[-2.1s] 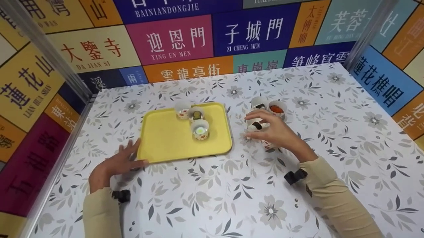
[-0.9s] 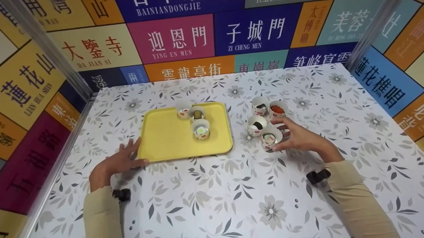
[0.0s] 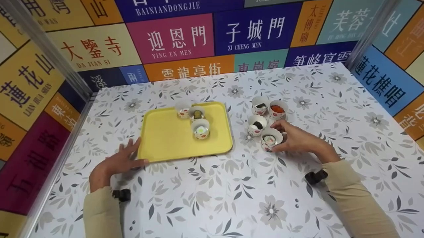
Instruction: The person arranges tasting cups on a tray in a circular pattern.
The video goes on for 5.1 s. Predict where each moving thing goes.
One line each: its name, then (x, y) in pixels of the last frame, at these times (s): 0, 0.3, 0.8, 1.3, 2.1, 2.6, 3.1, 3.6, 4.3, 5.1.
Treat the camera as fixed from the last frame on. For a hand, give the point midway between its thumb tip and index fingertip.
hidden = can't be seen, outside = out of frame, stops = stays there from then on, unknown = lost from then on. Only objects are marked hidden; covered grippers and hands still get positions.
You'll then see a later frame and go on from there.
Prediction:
paper cup with pink-and-white sushi roll: (271, 139) (271, 139) (269, 141) (260, 145) (233, 141) (219, 143) (204, 145) (191, 148) (185, 139) (184, 139)
right hand: (275, 135) (275, 135) (272, 139) (263, 142) (237, 139) (222, 139) (208, 142) (198, 142) (190, 135) (188, 134)

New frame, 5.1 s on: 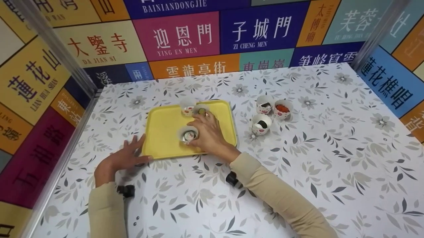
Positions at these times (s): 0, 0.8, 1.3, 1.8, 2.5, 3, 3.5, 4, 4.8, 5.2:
paper cup with seaweed-wrapped rice ball: (262, 124) (262, 124) (262, 124) (262, 124) (262, 124) (262, 124) (262, 124) (262, 123) (258, 123) (252, 124)
right hand: (193, 131) (196, 131) (208, 124) (235, 114) (257, 113) (260, 114) (260, 116) (262, 119) (259, 118) (253, 119)

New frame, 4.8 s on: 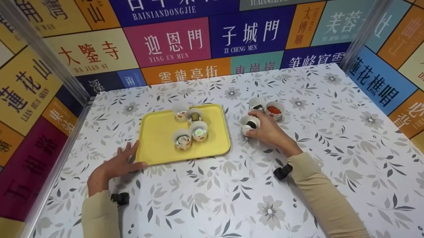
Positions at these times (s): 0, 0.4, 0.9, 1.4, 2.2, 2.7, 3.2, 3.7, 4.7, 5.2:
paper cup with seaweed-wrapped rice ball: (250, 126) (244, 126) (231, 124) (214, 121) (184, 125) (169, 129) (160, 128) (157, 129) (163, 136) (165, 137)
right hand: (252, 120) (245, 122) (233, 119) (215, 117) (185, 122) (171, 125) (163, 125) (162, 126) (168, 131) (163, 130)

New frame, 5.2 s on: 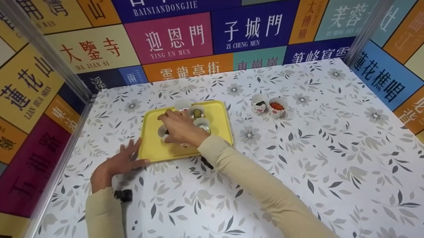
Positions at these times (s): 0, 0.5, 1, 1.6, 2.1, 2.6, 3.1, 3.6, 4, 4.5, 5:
right hand: (166, 127) (170, 121) (192, 116) (229, 105) (257, 97) (271, 94) (277, 95) (279, 98) stops

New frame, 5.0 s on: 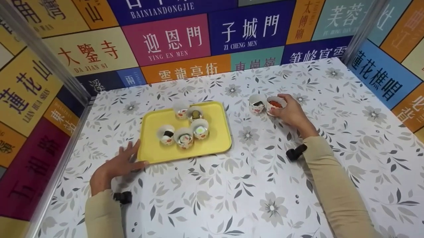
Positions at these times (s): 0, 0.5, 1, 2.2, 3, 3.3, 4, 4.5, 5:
paper cup with red-orange roe: (276, 105) (275, 101) (269, 98) (238, 113) (206, 109) (192, 110) (175, 113) (167, 113) (163, 113)
right hand: (278, 99) (276, 95) (270, 94) (239, 108) (206, 105) (194, 106) (176, 110) (169, 109) (166, 110)

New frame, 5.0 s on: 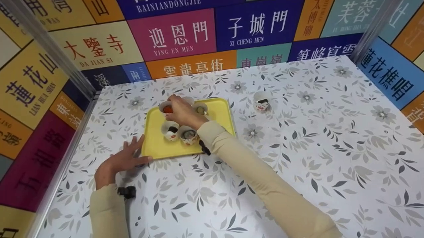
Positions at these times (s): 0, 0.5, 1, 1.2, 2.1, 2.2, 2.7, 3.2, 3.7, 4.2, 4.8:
paper cup with red-orange roe: (168, 109) (164, 111) (163, 117) stops
right hand: (171, 106) (168, 110) (168, 113) (168, 111) (177, 100) (179, 99) (191, 100) (205, 99) (219, 100) (239, 94) (257, 88)

